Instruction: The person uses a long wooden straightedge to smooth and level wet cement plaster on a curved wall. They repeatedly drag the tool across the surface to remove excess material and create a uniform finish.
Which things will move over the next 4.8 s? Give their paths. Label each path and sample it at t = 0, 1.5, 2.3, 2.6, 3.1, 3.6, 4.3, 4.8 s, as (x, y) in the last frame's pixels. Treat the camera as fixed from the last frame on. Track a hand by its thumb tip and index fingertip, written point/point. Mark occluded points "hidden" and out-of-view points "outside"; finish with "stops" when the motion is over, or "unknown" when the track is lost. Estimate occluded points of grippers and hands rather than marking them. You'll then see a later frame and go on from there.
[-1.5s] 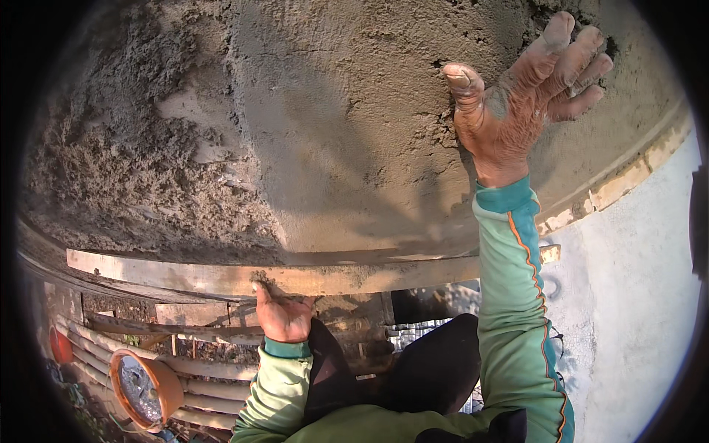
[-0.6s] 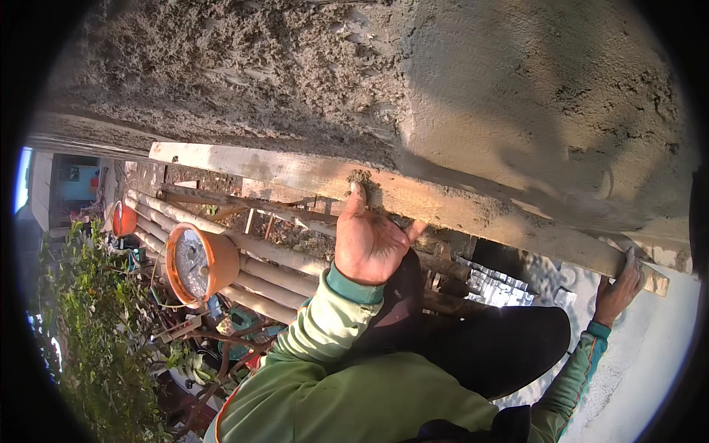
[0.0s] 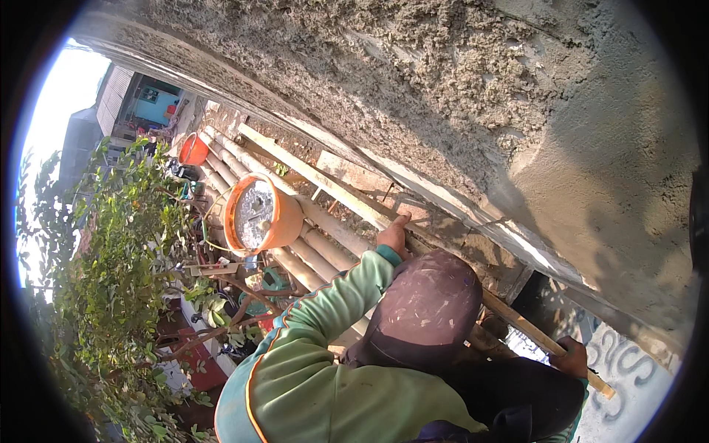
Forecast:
long wooden straightedge: (417, 238) (494, 227) (555, 238) (542, 232) (547, 237) (531, 231) (567, 243) (574, 242)
left hand: (409, 204)/(408, 217) (390, 150)/(409, 149) (438, 138)/(447, 144) (485, 174)/(489, 176) (460, 164)/(464, 168) (476, 179)/(480, 182) (442, 149)/(448, 151) (433, 135)/(437, 137)
right hand: (556, 356)/(562, 341) (559, 289)/(549, 288) (602, 283)/(597, 286) (593, 284)/(590, 281) (600, 286)/(597, 290) (591, 280)/(586, 283) (619, 288)/(612, 296) (628, 297)/(617, 304)

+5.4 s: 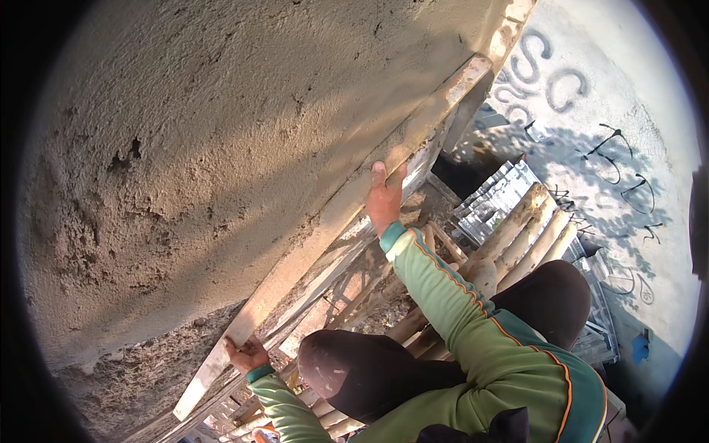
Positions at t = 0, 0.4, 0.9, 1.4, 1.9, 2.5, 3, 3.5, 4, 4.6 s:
long wooden straightedge: (314, 244) (317, 252) (312, 262) (313, 259) (324, 249) (314, 262) (325, 254) (331, 249) (321, 259) (324, 262)
left hand: (224, 339)/(229, 331) (229, 337)/(234, 330) (229, 346)/(235, 341) (238, 335)/(246, 329) (258, 314)/(266, 309) (240, 338)/(247, 333) (254, 326)/(262, 323) (268, 314)/(275, 310) (267, 317)/(272, 311) (267, 322)/(272, 316)
right hand: (383, 161)/(405, 163) (386, 174)/(403, 173) (378, 187)/(394, 189) (382, 176)/(399, 180) (401, 158)/(394, 167) (376, 188)/(389, 192) (390, 186)/(386, 186) (397, 168)/(391, 179) (391, 179)/(386, 190) (391, 182)/(389, 193)

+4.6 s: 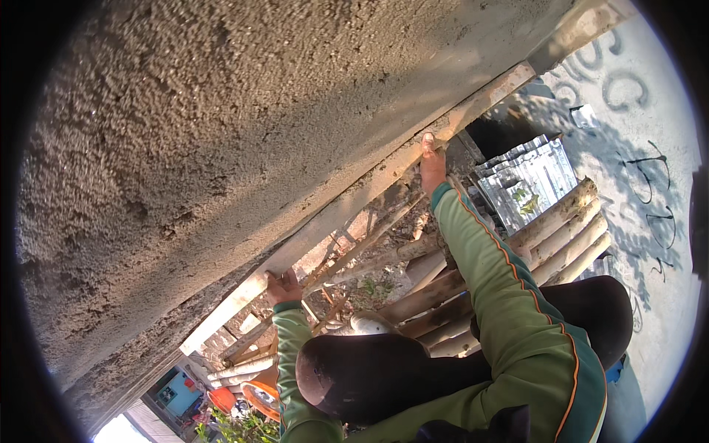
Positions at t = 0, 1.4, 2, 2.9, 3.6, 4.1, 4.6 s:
long wooden straightedge: (342, 208) (345, 195) (349, 198) (358, 187) (363, 155) (353, 189) (332, 190)
left hand: (267, 269)/(272, 262) (228, 280)/(235, 268) (252, 271)/(260, 260) (262, 258)/(269, 250) (234, 282)/(242, 270) (241, 275)/(247, 266) (222, 290)/(229, 282)
right hand: (439, 129)/(432, 140) (452, 115)/(440, 123) (452, 111)/(440, 123) (469, 104)/(459, 117) (501, 69)/(490, 73) (459, 108)/(452, 121) (469, 87)/(475, 99)

